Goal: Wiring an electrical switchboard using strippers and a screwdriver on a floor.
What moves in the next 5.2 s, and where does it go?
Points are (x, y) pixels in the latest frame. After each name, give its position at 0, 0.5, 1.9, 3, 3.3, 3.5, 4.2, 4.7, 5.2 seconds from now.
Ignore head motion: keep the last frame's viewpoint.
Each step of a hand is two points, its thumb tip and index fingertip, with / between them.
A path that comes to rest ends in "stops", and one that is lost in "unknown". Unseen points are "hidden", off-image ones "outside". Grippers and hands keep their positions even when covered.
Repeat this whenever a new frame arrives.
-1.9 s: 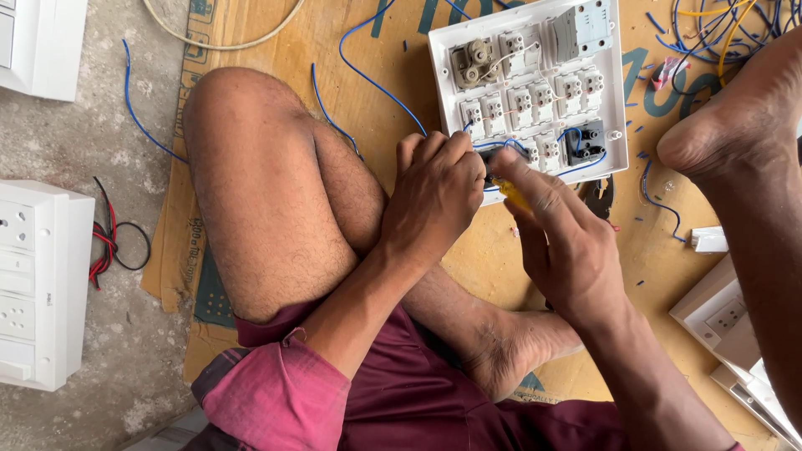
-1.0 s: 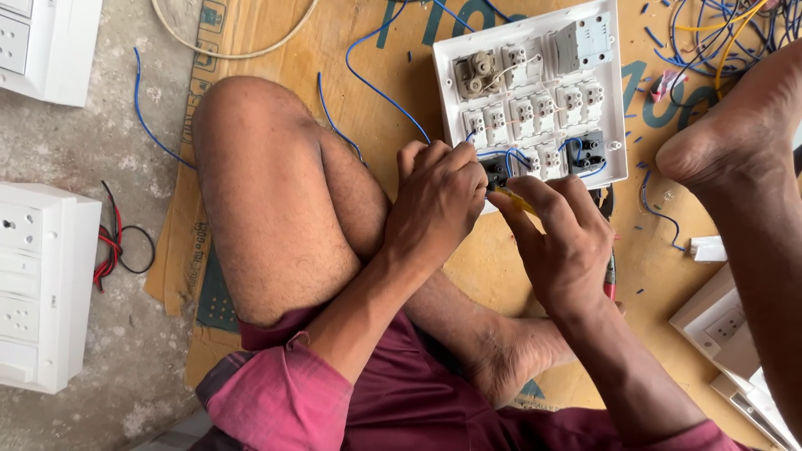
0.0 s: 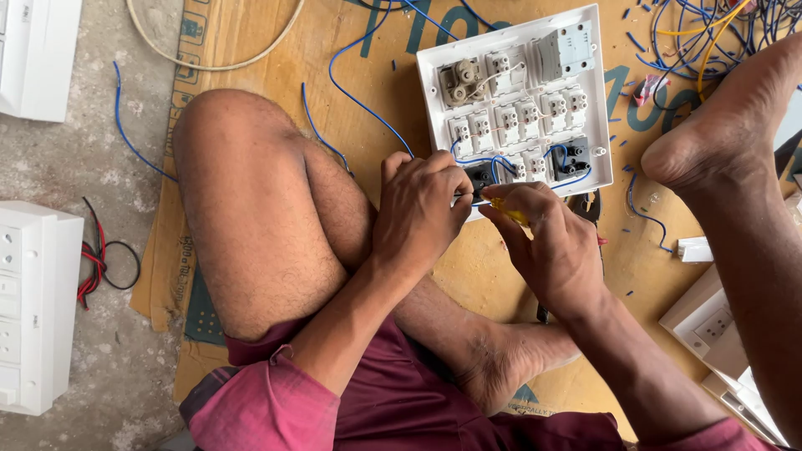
yellow screwdriver: (505, 208) hidden (582, 285) stops
red and black pliers: (586, 219) (586, 219) (586, 219) outside (552, 302) (584, 280) (563, 272) (497, 257) (469, 215)
open white switchboard panel: (515, 110) (515, 109) (555, 133) stops
blue wire lead: (370, 113) (370, 113) (442, 156) (542, 89) (544, 105) (574, 103) (546, 110) (571, 128) (558, 162)
left hand: (469, 194)/(462, 197) (469, 197)/(464, 196) (374, 92)/(394, 92) (469, 74)/(477, 63) (477, 94)/(475, 80) (491, 85)/(498, 71) (486, 93)/(485, 79) (493, 111)/(495, 94) (497, 156)/(492, 146)
right hand: (482, 215)/(511, 196) (490, 214)/(498, 190) (552, 262)/(554, 235) (782, 251)/(746, 245) (566, 326)/(526, 259) (580, 320)/(552, 243) (545, 298)/(540, 230) (487, 318)/(486, 229) (466, 290)/(475, 198)

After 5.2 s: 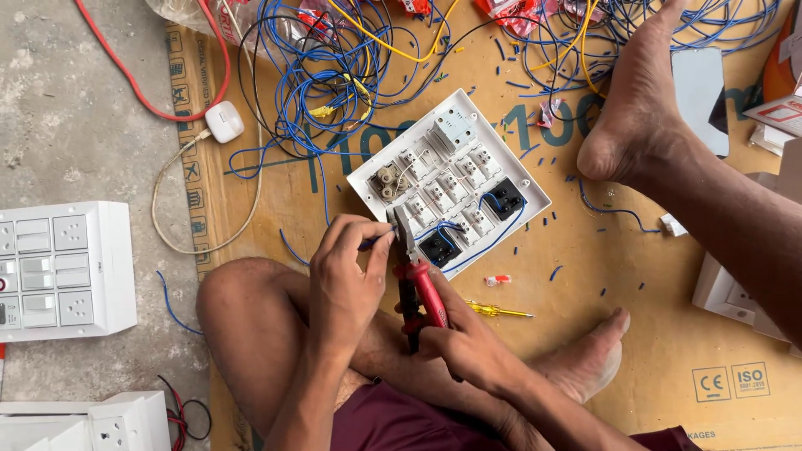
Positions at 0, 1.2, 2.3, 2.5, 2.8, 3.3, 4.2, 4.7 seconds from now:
red and black pliers: (415, 278) (414, 267) (410, 268) (403, 266) (403, 266) (403, 267) (405, 272) (407, 261)
blue wire lead: (372, 241) (367, 247) (366, 250) (379, 223) (380, 228) (375, 229) (376, 237) (362, 220)
left hand: (388, 234)/(380, 229) (382, 242)/(377, 237) (373, 237)/(368, 232) (368, 234)/(363, 230) (365, 233)/(361, 234) (360, 233)/(363, 250) (367, 239)/(361, 246) (360, 231)/(365, 251)
right hand: (427, 344)/(417, 261) (402, 298)/(409, 286) (399, 294)/(404, 268) (405, 289)/(415, 269) (400, 291)/(410, 268) (404, 295)/(414, 273) (397, 303)/(406, 294) (408, 288)/(423, 278)

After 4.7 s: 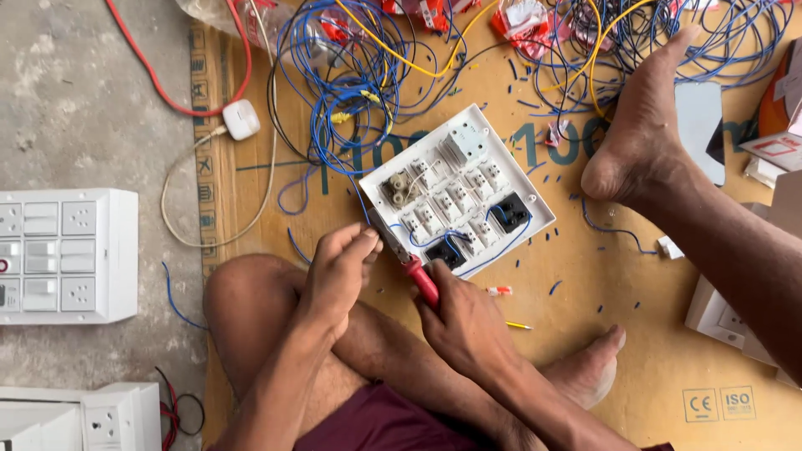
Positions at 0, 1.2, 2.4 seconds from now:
red and black pliers: (415, 268) (476, 262) (503, 279)
blue wire lead: (373, 225) (399, 237) (457, 236)
left hand: (372, 236)/(375, 257) (393, 213)/(406, 219) (469, 253)/(466, 253)
right hand: (415, 295)/(429, 286) (471, 283)/(444, 262) (506, 311)/(509, 274)

